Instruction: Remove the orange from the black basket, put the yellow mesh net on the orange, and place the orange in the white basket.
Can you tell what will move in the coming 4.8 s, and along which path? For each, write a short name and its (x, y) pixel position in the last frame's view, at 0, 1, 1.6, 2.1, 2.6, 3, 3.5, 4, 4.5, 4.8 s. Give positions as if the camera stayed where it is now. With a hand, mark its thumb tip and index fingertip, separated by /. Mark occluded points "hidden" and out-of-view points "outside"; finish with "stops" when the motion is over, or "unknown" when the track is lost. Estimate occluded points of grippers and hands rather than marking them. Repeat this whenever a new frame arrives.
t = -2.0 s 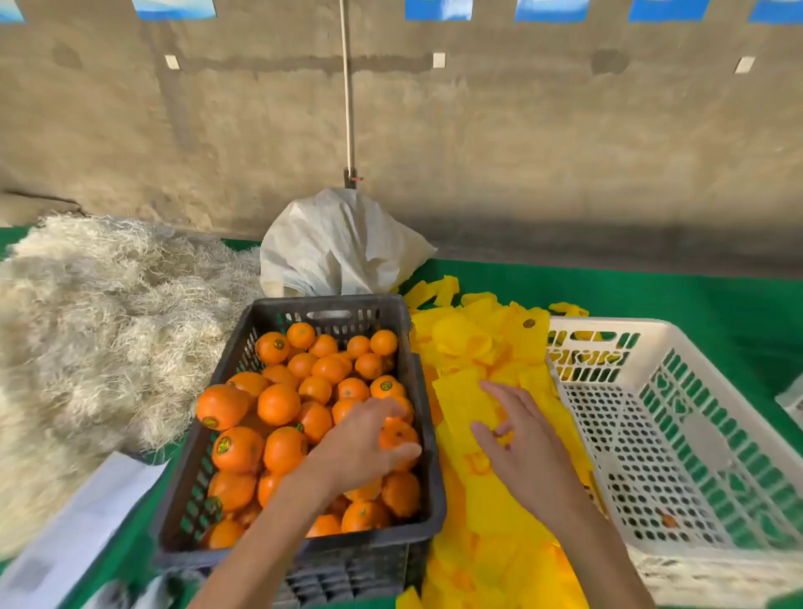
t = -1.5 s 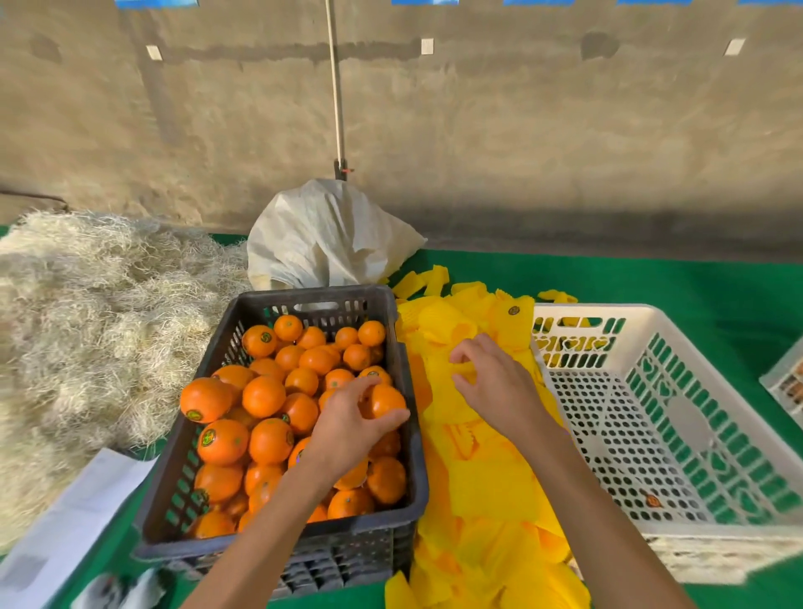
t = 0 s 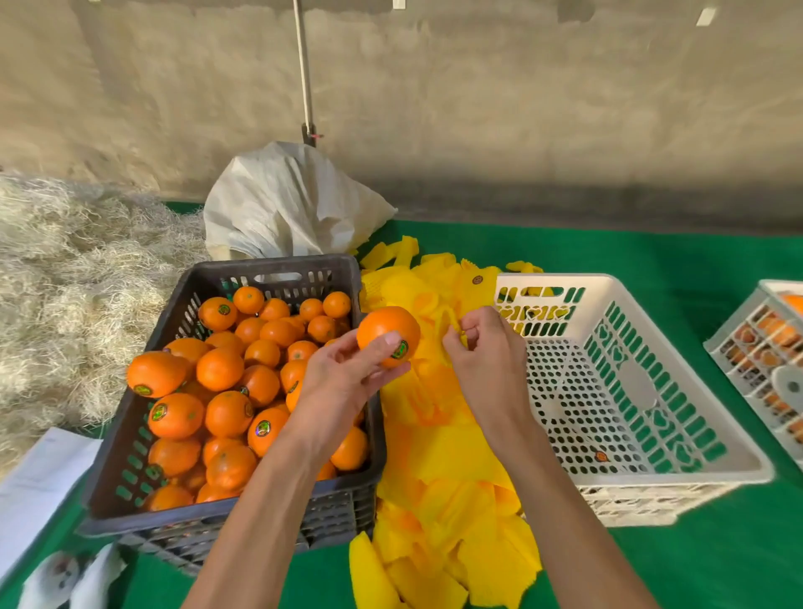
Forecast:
orange: (388, 334) (546, 327) (555, 285) (552, 317) (549, 313) (569, 306) (644, 319) (596, 454) (605, 453) (605, 453)
yellow mesh net: (457, 337) (611, 301) (629, 279) (588, 298) (558, 300) (592, 300) (651, 315) (592, 450) (606, 452) (606, 452)
left hand: (398, 334)/(398, 323) (468, 317)/(463, 334) (469, 297)/(471, 298) (493, 318)/(450, 298) (471, 307)/(451, 290) (488, 299)/(436, 279) (547, 332)/(513, 276) (429, 344)/(420, 306) (393, 332)/(392, 321) (406, 307)/(398, 305)
right hand: (451, 327)/(462, 329) (497, 295)/(495, 291) (504, 298)/(500, 281) (517, 298)/(509, 279) (489, 317)/(495, 285) (512, 314)/(507, 297) (555, 307)/(579, 293) (556, 446)/(569, 424) (547, 371)/(552, 367) (470, 310)/(471, 297)

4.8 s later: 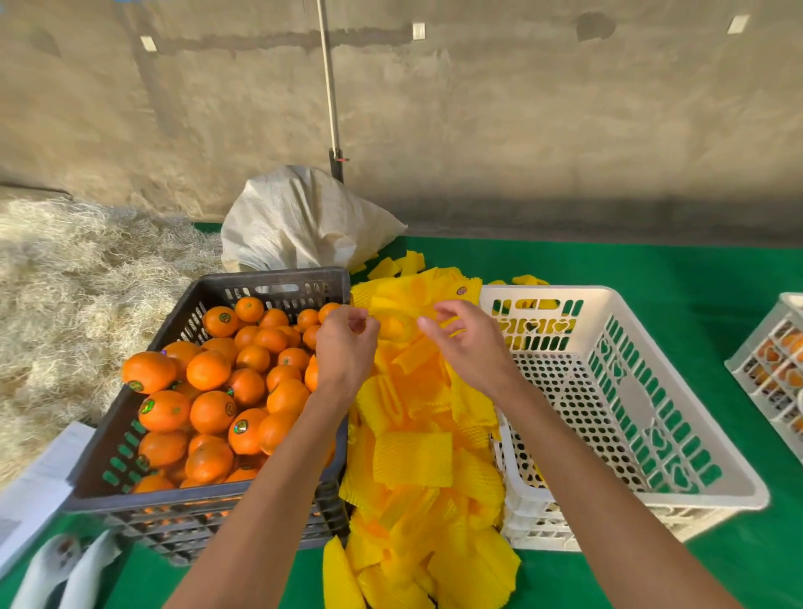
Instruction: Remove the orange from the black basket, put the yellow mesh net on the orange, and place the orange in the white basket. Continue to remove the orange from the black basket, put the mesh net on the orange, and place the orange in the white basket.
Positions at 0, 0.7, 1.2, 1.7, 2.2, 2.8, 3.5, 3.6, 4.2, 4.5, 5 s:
orange: hidden (287, 387) (288, 338) (365, 325) (368, 338) (373, 321) (397, 302) (417, 303) (539, 392) (513, 403) (513, 403)
yellow mesh net: hidden (341, 339) (361, 320) (389, 299) (385, 311) (373, 298) (408, 297) (428, 296) (538, 392) (512, 403) (512, 403)
left hand: (370, 315)/(366, 313) (313, 406)/(289, 366) (308, 332)/(295, 328) (355, 314)/(373, 320) (388, 329)/(376, 357) (363, 317)/(345, 315) (417, 302)/(379, 297) (434, 309)/(390, 285) (516, 351)/(519, 333) (489, 340)/(488, 332) (348, 350)/(345, 343)
right hand: (425, 317)/(434, 306) (366, 328)/(365, 310) (374, 311)/(384, 305) (376, 332)/(380, 314) (400, 297)/(400, 303) (397, 317)/(396, 301) (431, 329)/(430, 312) (446, 322)/(448, 314) (521, 395)/(553, 373) (511, 362)/(522, 349) (427, 362)/(439, 332)

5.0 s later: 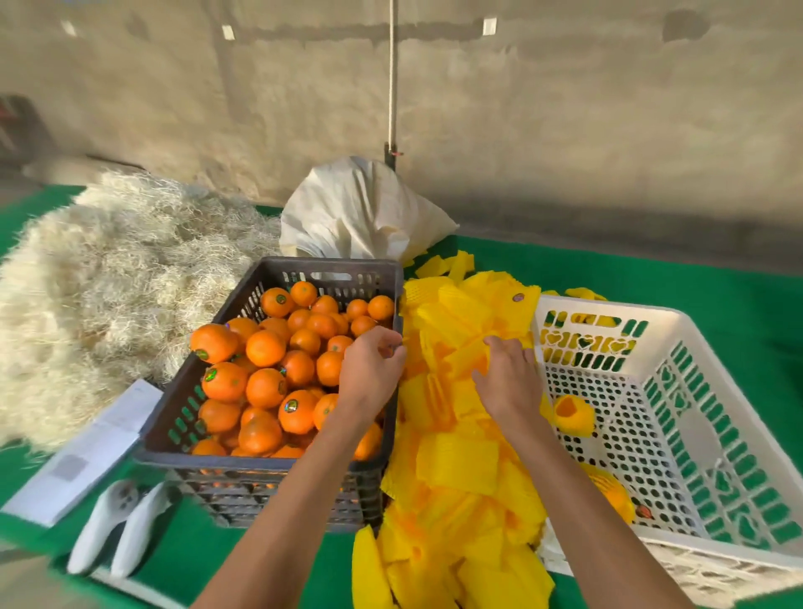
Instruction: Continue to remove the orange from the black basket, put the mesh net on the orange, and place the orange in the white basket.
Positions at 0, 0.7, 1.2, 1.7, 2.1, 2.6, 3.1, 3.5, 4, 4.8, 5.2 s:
orange: hidden hidden (325, 373) (331, 369) (354, 343) (343, 355) (330, 351) (337, 340) (374, 309) (625, 397) (575, 456)
yellow mesh net: (487, 358) (379, 320) (354, 341) (363, 337) (378, 322) (362, 329) (335, 321) (337, 319) (377, 299) (623, 392) (575, 455)
left hand: (401, 345)/(399, 337) (368, 310)/(383, 321) (324, 368)/(338, 351) (346, 377)/(327, 372) (338, 329)/(358, 330) (344, 338)/(342, 366) (322, 326)/(294, 322) (347, 338)/(345, 333) (385, 315)/(367, 292) (617, 419)/(615, 410) (567, 408)/(569, 401)
right hand: (477, 366)/(493, 338) (379, 341)/(382, 327) (359, 341)/(361, 324) (370, 332)/(373, 316) (353, 346)/(357, 340) (360, 318)/(361, 318) (337, 336)/(339, 319) (360, 335)/(362, 315) (387, 309)/(411, 288) (607, 396)/(633, 397) (570, 381)/(591, 374)

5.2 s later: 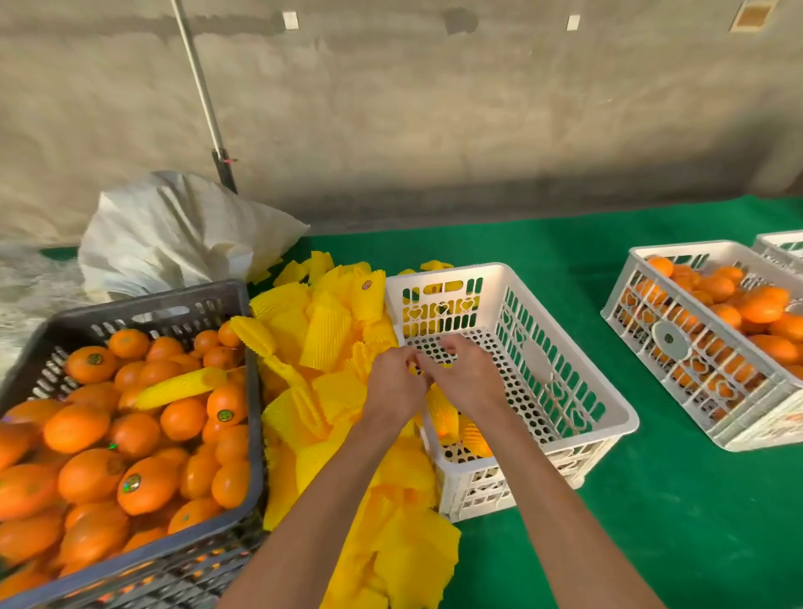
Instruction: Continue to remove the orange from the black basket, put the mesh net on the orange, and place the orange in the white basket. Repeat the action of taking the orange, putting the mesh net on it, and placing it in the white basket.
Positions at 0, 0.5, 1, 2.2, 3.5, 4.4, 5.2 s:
orange: hidden hidden hidden (212, 388) (232, 367) (464, 357) (508, 376)
yellow mesh net: hidden (370, 361) (260, 336) (268, 349) (231, 342) (464, 354) (508, 375)
left hand: (425, 376)/(426, 370) (381, 400)/(358, 367) (233, 356)/(203, 316) (167, 391)/(169, 373) (219, 359)/(224, 363) (462, 362)/(451, 347) (343, 353)/(344, 332)
right hand: (419, 352)/(438, 339) (373, 369)/(363, 354) (255, 359)/(259, 349) (247, 347)/(256, 335) (191, 357)/(203, 332) (462, 358)/(480, 356) (345, 344)/(347, 330)

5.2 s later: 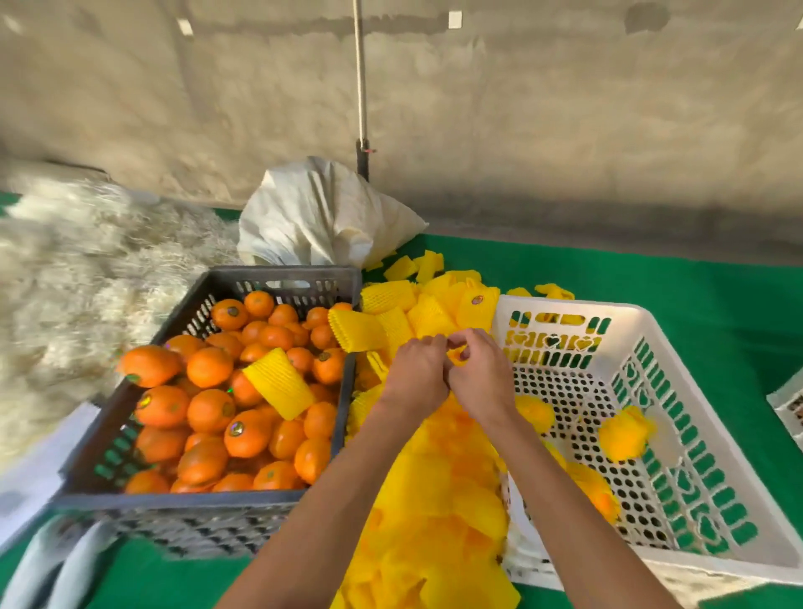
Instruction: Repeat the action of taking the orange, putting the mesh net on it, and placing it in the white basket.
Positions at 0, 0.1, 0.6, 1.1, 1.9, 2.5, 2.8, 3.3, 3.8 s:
orange: hidden hidden hidden hidden (257, 385) (272, 347) (265, 371) (268, 349) (263, 361)
yellow mesh net: (279, 383) (279, 383) (275, 379) (273, 367) (291, 354) (300, 338) (272, 342) (268, 328) (250, 343)
left hand: (439, 367)/(444, 346) (392, 366)/(397, 348) (243, 380)/(246, 351) (261, 367)/(264, 354) (267, 400)/(242, 372) (230, 334)/(270, 348) (245, 346)/(260, 363) (253, 355)/(260, 348) (264, 349)/(223, 356)
right hand: (443, 358)/(448, 344) (393, 354)/(400, 341) (269, 383)/(279, 356) (266, 333)/(276, 367) (296, 344)/(305, 332) (278, 356)/(272, 345) (267, 330)/(268, 329) (274, 322)/(274, 320) (257, 336)/(257, 335)

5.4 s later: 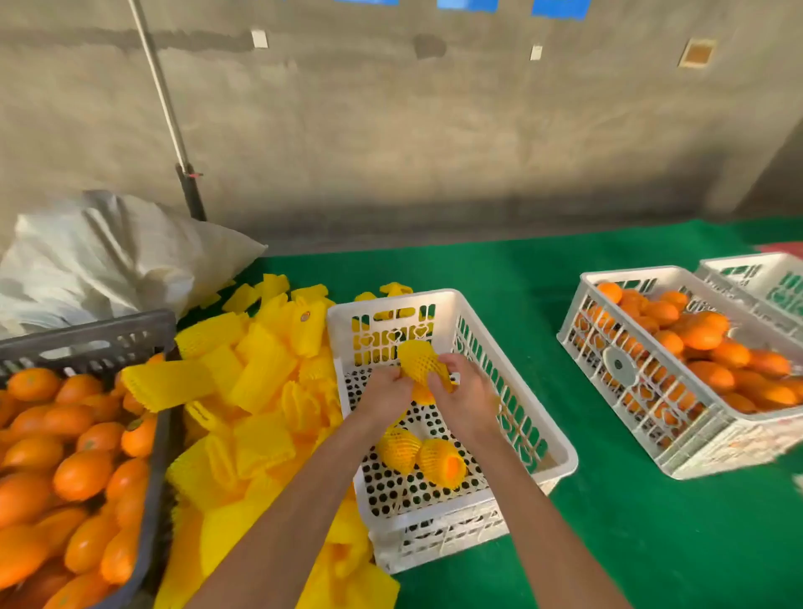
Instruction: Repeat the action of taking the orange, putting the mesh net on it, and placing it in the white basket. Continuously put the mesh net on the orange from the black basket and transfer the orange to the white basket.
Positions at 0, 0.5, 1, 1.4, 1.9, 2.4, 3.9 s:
orange: (424, 374) (427, 415) (415, 369) stops
yellow mesh net: (422, 367) (427, 414) (415, 369) stops
orange: hidden hidden hidden hidden hidden outside (2, 476)
yellow mesh net: hidden hidden hidden (238, 429) (35, 440) (20, 454) (40, 448)
left hand: (407, 385)/(419, 395) (411, 412)/(414, 412) (277, 399)/(285, 403) (223, 446)/(216, 462) (10, 447)/(26, 448) outside outside/(35, 443)
right hand: (432, 372)/(439, 357) (439, 425)/(429, 412) (282, 410)/(288, 409) (231, 410)/(247, 409) outside/(49, 421) (26, 442)/(42, 443) (26, 440)/(31, 422)

